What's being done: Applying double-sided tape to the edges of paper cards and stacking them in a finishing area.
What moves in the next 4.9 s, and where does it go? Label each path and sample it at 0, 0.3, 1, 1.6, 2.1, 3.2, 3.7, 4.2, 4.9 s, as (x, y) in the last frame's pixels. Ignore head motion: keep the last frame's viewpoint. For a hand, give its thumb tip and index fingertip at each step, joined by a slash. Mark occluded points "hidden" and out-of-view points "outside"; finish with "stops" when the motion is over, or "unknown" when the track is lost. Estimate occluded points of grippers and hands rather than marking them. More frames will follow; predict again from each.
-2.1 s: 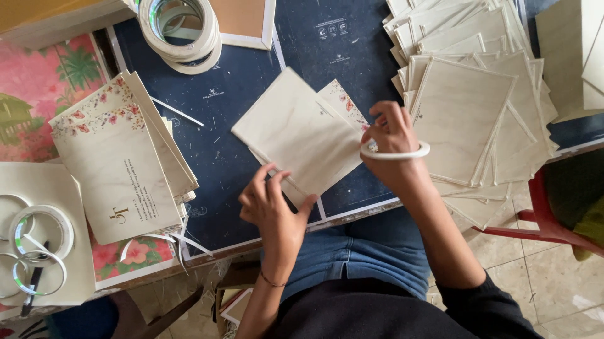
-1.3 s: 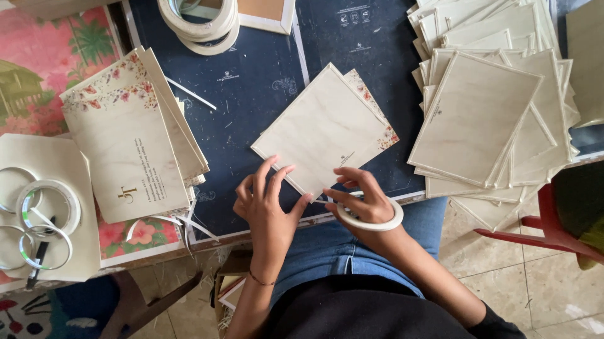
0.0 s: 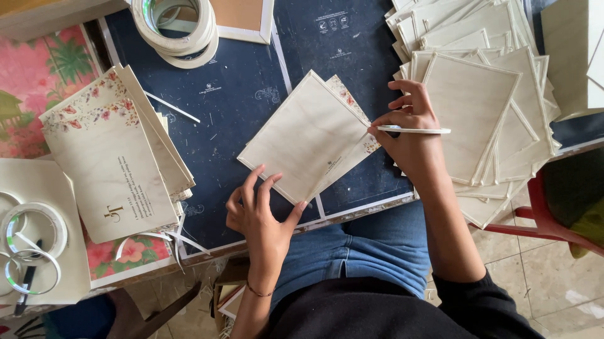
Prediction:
thin white double-sided tape roll: (413, 130) (408, 130) (395, 166) (396, 180) (422, 229) (550, 213) (387, 218) (348, 216) (347, 217)
cream marbled paper card: (305, 138) (305, 139) (282, 143) (284, 144) (321, 198) (492, 99) stops
cream marbled paper card: (347, 102) (347, 102) (347, 102) (347, 102) (347, 102) (311, 149) (314, 143) stops
left hand: (305, 204)/(281, 178) (305, 204)/(280, 179) (343, 161)/(336, 133) (352, 159)/(331, 131) (371, 260)/(362, 194) (283, 202)/(291, 183) (289, 187)/(293, 165) (293, 201)/(295, 193) (298, 202)/(294, 197)
right hand: (371, 128)/(377, 125) (370, 130)/(375, 126) (357, 158)/(359, 156) (364, 158)/(367, 160) (377, 218)/(388, 207) (519, 161)/(527, 157) (341, 198)/(339, 193) (303, 206)/(307, 205) (304, 205)/(303, 204)

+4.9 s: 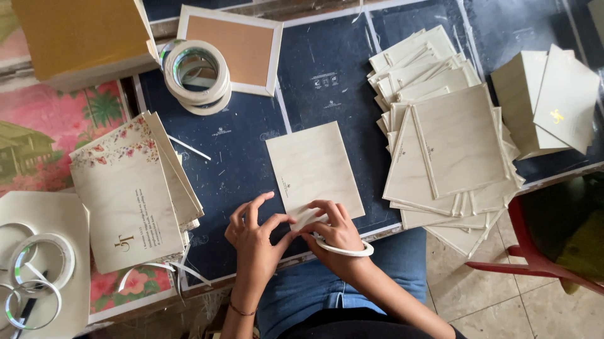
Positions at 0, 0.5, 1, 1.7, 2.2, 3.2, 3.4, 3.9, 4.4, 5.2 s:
thin white double-sided tape roll: (343, 245) (365, 241) (395, 234) (395, 235) (398, 237) (403, 228) (394, 233) (344, 251) (355, 245) (424, 200)
left hand: (297, 232)/(293, 226) (295, 233)/(292, 228) (294, 234)/(292, 228) (294, 235)/(293, 228) (294, 234)/(293, 229) (297, 232)/(293, 225) (293, 224)/(287, 215) (300, 218)/(295, 216) (300, 233)/(290, 215) (303, 233)/(291, 216)
right hand: (303, 234)/(301, 232) (323, 230)/(330, 226) (354, 219)/(360, 219) (355, 220)/(361, 220) (355, 222)/(361, 220) (366, 210)/(370, 209) (363, 214)/(367, 216) (308, 237)/(310, 228) (314, 231)/(314, 227) (383, 187)/(389, 186)

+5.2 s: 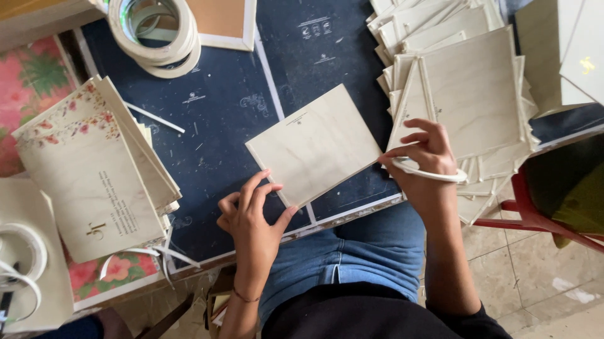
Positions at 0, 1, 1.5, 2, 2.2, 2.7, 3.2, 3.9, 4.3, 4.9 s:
thin white double-sided tape roll: (428, 170) (366, 211) (359, 222) (362, 204) (360, 202) (420, 165) (393, 180) (340, 220) (335, 205) (415, 156)
cream marbled paper card: (314, 147) (305, 138) (307, 130) (306, 131) (307, 131) (307, 131) (301, 128) (298, 145) stops
left hand: (295, 209)/(280, 192) (280, 181)/(275, 176) (302, 191)/(294, 175) (305, 201)/(293, 176) (314, 202)/(292, 176) (311, 201)/(293, 178) (283, 191)/(266, 175) (282, 204)/(272, 190) stops
right hand: (382, 157)/(389, 155) (333, 200)/(337, 202) (312, 216)/(312, 190) (319, 192)/(324, 191) (318, 190)/(325, 188) (373, 154)/(379, 151) (357, 171)/(360, 170) (296, 209)/(293, 200) (292, 198)/(302, 197) (369, 143)/(375, 141)

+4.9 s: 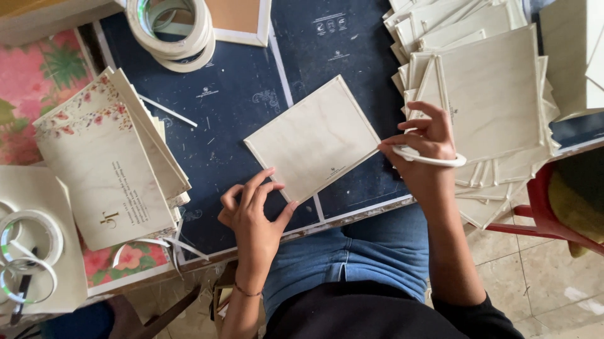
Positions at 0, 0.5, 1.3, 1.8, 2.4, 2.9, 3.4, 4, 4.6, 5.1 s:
thin white double-sided tape roll: (428, 156) (420, 161) (400, 197) (413, 240) (440, 246) (520, 210) (503, 224) (360, 225) (363, 229) (417, 207)
cream marbled paper card: (312, 140) (311, 140) (280, 154) (278, 153) (347, 199) (458, 97) stops
cream marbled paper card: (104, 162) (104, 162) (104, 162) (104, 162) (104, 162) (149, 176) (289, 153) (319, 148) stops
left hand: (296, 202)/(282, 190) (294, 202)/(282, 188) (340, 179)/(332, 163) (342, 176)/(333, 149) (306, 223)/(296, 190) (205, 185)/(166, 169) (258, 186)/(259, 205) (295, 202)/(295, 198) (302, 211)/(296, 199) (303, 213)/(297, 200)
right hand: (381, 142)/(387, 140) (382, 144)/(388, 145) (366, 175)/(364, 168) (373, 213)/(372, 212) (396, 227)/(415, 218) (483, 167)/(508, 163) (473, 182)/(467, 174) (311, 214)/(318, 212) (321, 207)/(323, 201) (376, 188)/(383, 188)

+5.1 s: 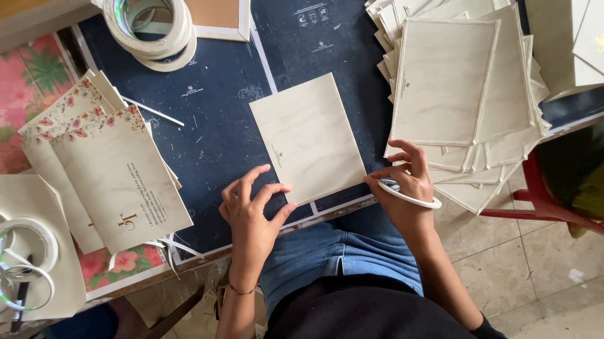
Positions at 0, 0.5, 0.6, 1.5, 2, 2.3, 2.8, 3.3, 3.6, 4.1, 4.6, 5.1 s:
thin white double-sided tape roll: (409, 194) (362, 212) (348, 213) (349, 193) (422, 126) (415, 130) (345, 211) (362, 213) (353, 202) (352, 196) (369, 184) (396, 146)
cream marbled paper card: (309, 139) (316, 131) (312, 129) (311, 130) (310, 129) (310, 129) (292, 138) (290, 133) stops
left hand: (295, 206)/(288, 193) (298, 182)/(286, 173) (298, 185)/(289, 179) (306, 199)/(282, 179) (308, 198)/(284, 180) (307, 196)/(285, 180) (304, 183)/(286, 174) (303, 199)/(287, 181) (303, 200)/(287, 183) (310, 198)/(286, 182) (305, 201)/(287, 183) (305, 204)/(287, 185)
right hand: (367, 177)/(373, 177) (324, 198)/(330, 200) (309, 200)/(312, 197) (309, 185)/(314, 184) (374, 121)/(382, 117) (375, 123)/(382, 122) (310, 199)/(315, 201) (317, 199)/(317, 193) (309, 188)/(315, 189) (307, 189)/(316, 186) (325, 177)/(329, 174) (354, 147)/(358, 143)

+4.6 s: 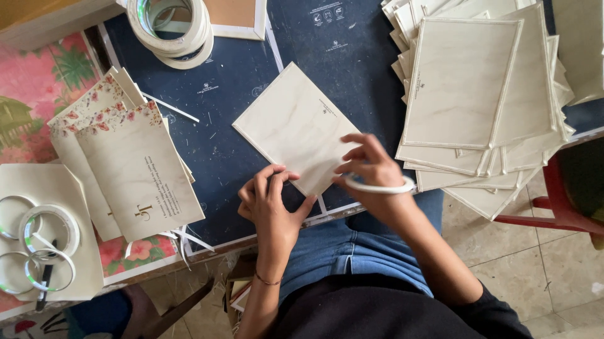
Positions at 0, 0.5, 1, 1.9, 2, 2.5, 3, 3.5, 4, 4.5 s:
thin white double-sided tape roll: (379, 185) (409, 147) (354, 202) (359, 192) (359, 192) (386, 173) (423, 122) (389, 165) (400, 171) (471, 222)
cream marbled paper card: (301, 131) (300, 131) (313, 128) (314, 130) (314, 130) (314, 131) (314, 132) (284, 136) (287, 136) (299, 136)
left hand: (315, 200)/(298, 181) (315, 202)/(298, 183) (284, 177)/(270, 168) (312, 196)/(290, 184) (315, 198)/(290, 184) (312, 200)/(290, 183) (310, 198)/(295, 188) (268, 185)/(249, 177) (349, 158)/(334, 139) (306, 149)/(277, 89)
right hand: (336, 176)/(339, 173) (366, 147)/(370, 143) (319, 195)/(323, 196) (315, 188)/(323, 186) (317, 188)/(323, 186) (340, 167)/(344, 162) (379, 118)/(381, 116) (355, 155)/(359, 153) (366, 155)/(369, 154) (431, 190)/(429, 189)

